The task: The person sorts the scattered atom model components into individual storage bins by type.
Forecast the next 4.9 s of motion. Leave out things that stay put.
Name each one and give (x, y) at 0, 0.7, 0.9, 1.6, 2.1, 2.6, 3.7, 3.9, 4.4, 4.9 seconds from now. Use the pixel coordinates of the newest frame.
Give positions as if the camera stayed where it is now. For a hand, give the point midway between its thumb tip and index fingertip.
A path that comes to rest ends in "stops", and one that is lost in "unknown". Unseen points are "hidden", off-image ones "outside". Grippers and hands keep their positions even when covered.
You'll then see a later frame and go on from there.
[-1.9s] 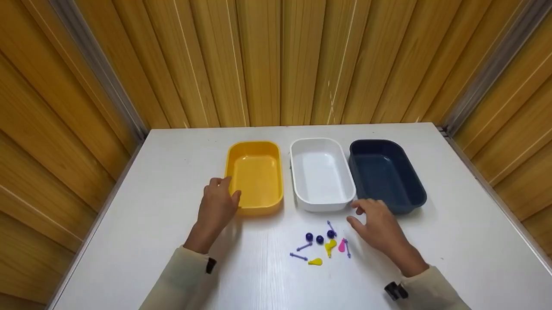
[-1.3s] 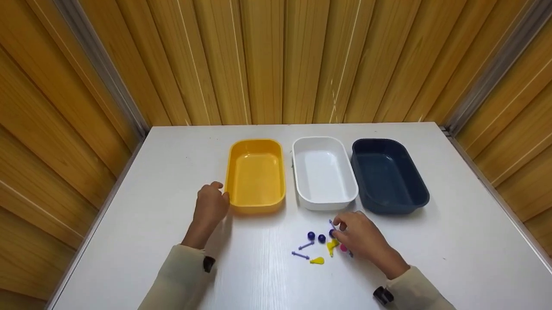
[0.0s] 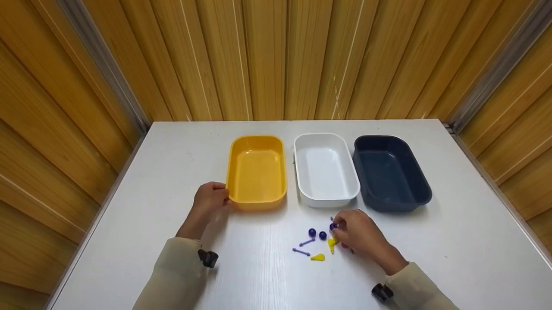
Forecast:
dark purple atom ball: (333, 226) (311, 213) (300, 206) (278, 189) (257, 155) stops
dark purple atom ball: (323, 235) (323, 235) (323, 235) (323, 235) (323, 235) (323, 235) (322, 235) (322, 234) (321, 232) (315, 224)
right hand: (339, 232) (318, 217) (307, 210) (285, 192) (296, 197) (312, 212) (327, 238) (327, 239) (326, 238) (319, 229)

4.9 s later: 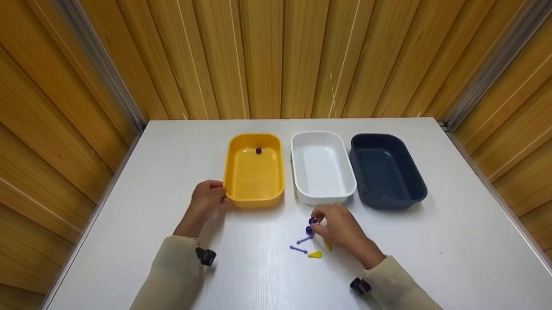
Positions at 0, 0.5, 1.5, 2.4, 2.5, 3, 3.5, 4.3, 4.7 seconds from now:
dark purple atom ball: (312, 221) (294, 206) (274, 193) (272, 188) stops
right hand: (317, 226) (298, 210) (280, 193) (298, 210) (299, 212) (309, 222) (313, 230) stops

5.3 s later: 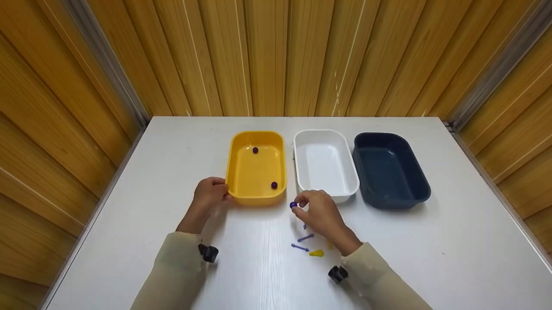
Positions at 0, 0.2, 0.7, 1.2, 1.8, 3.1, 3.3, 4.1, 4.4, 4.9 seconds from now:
dark purple atom ball: (293, 205) (286, 199) (276, 189) (255, 150) stops
light purple bond stick: (305, 226) (305, 226) (305, 226) (305, 226) (305, 226) (305, 226) (305, 226) (266, 206) (267, 206) (272, 210)
left hand: (231, 188) (231, 188) (232, 188) (231, 188) (230, 186) (265, 193) (269, 210) (267, 222) (263, 218) (271, 218)
right hand: (299, 210) (290, 203) (281, 194) (281, 194) (288, 203) (315, 205) (331, 195) (367, 184) stops

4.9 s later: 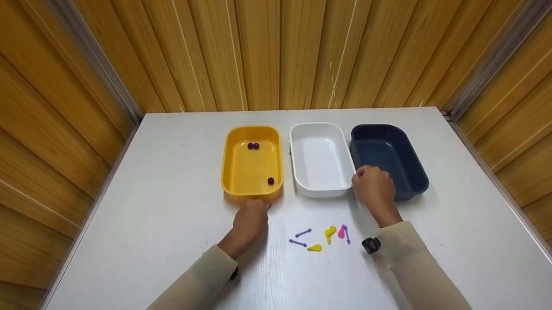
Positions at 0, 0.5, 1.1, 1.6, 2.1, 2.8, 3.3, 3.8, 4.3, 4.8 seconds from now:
light purple bond stick: (268, 208) (285, 202) (301, 186) (303, 183) (337, 179) stops
left hand: (269, 215) (282, 210) (298, 190) (304, 186) (301, 194) (302, 227) (301, 237) (299, 238) (299, 234) (303, 234)

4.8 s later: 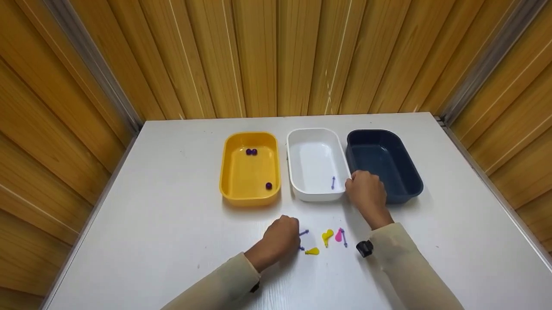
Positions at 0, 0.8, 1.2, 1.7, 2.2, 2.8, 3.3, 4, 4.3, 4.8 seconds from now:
light purple bond stick: (303, 233) (306, 208) (308, 200) (310, 193) (311, 188) (327, 174) stops
left hand: (300, 238) (304, 215) (306, 208) (308, 201) (308, 196) (307, 193) (302, 210) (295, 238) (295, 243) (296, 248)

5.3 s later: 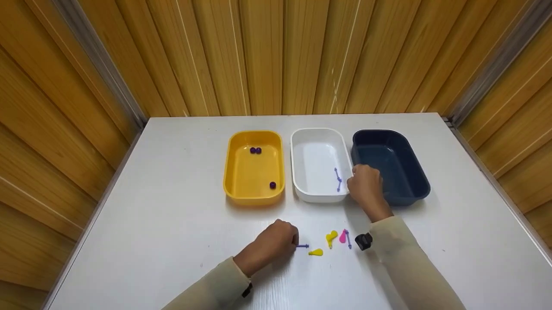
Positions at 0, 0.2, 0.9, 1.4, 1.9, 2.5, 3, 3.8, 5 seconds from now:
light purple bond stick: (303, 246) (303, 246) (303, 245) (303, 241) (306, 233) (308, 226) (309, 219) (308, 208) (308, 191)
left hand: (298, 249) (299, 248) (299, 246) (299, 245) (302, 239) (305, 232) (306, 225) (305, 214) (306, 198)

